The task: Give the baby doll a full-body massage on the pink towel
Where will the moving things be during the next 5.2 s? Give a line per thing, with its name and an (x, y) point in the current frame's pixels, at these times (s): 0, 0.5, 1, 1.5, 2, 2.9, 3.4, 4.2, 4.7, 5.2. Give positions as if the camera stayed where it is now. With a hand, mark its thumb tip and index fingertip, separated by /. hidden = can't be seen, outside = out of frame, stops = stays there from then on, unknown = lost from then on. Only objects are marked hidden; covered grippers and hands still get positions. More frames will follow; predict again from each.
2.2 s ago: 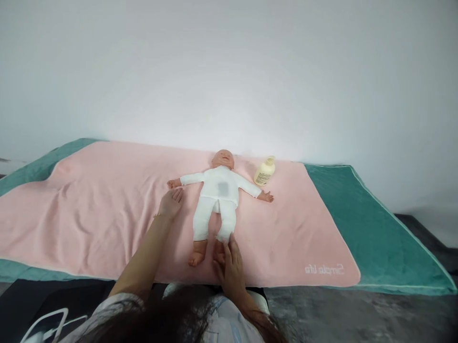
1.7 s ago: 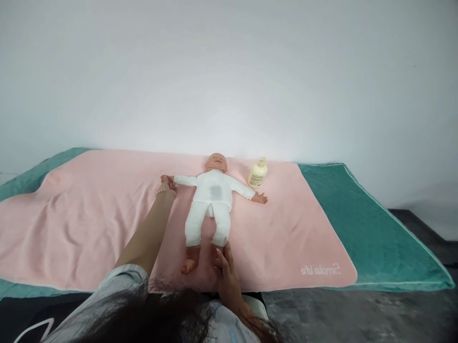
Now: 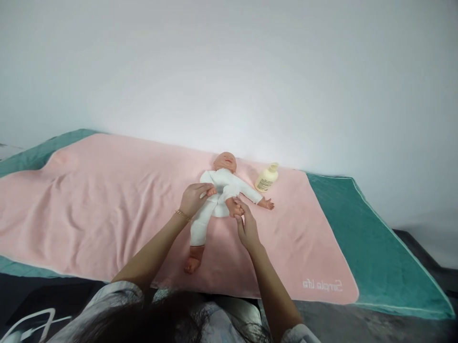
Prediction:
left hand: (212, 194)/(213, 187) (197, 187)/(194, 178) (173, 187)/(169, 188) (183, 181)/(177, 176) (215, 195)/(220, 194) (172, 188)/(170, 188) (173, 187)/(169, 181) (217, 198)/(220, 194) (175, 183)/(169, 175) (170, 188)/(169, 182)
right hand: (237, 213)/(235, 199) (236, 225)/(238, 208) (222, 268)/(218, 259) (231, 246)/(230, 233) (234, 213)/(234, 199) (227, 264)/(223, 256) (233, 255)/(230, 244) (244, 220)/(245, 206) (237, 259)/(237, 246) (221, 240)/(224, 223)

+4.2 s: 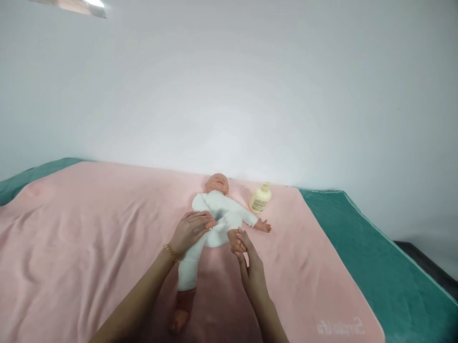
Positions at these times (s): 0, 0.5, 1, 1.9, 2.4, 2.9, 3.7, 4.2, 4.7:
left hand: (209, 225)/(212, 219) (161, 211)/(155, 201) (157, 216)/(156, 209) (191, 218)/(188, 209) unknown
right hand: (240, 250)/(238, 232) (234, 303)/(233, 285) (213, 279)/(217, 256) (236, 253)/(237, 235) (231, 304)/(226, 286) (231, 294)/(229, 278) (235, 244)/(237, 226) (227, 282)/(226, 268) (218, 303)/(215, 287)

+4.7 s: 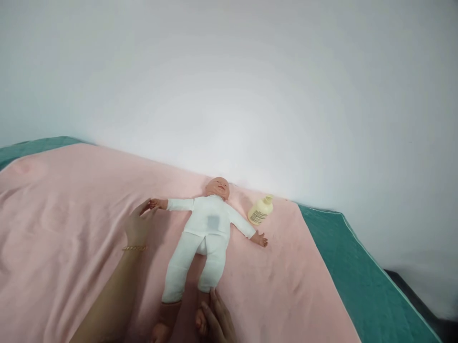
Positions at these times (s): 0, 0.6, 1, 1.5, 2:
right hand: (204, 320)/(204, 303) (220, 245)/(222, 229) (215, 285)/(214, 269) (205, 326)/(201, 309) (222, 256)/(222, 237)

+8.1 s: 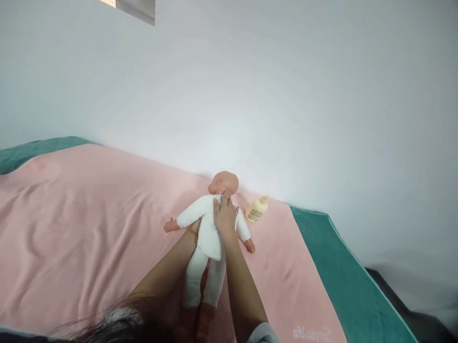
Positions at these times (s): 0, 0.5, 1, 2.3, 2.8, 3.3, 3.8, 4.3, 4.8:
right hand: (217, 199)/(226, 191) (216, 201)/(220, 195) (219, 214)/(221, 205) (225, 232)/(217, 231) (224, 225)/(218, 228) (221, 226)/(217, 225) (223, 224)/(218, 223) (221, 207)/(218, 206) (219, 210)/(217, 206)

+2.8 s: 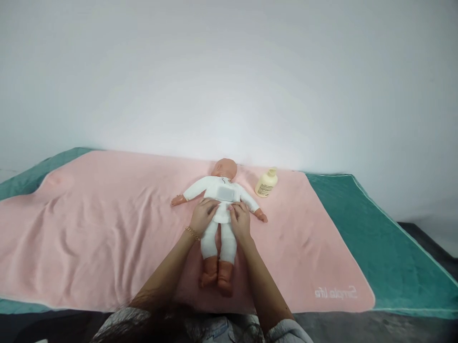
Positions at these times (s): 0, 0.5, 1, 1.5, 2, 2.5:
left hand: (218, 206)/(221, 205) (217, 205)/(222, 203) (218, 204)/(222, 203) (222, 189)/(224, 189) stops
right hand: (231, 206)/(227, 209) (230, 207)/(225, 207) (231, 204)/(226, 204) (227, 188)/(224, 188) stops

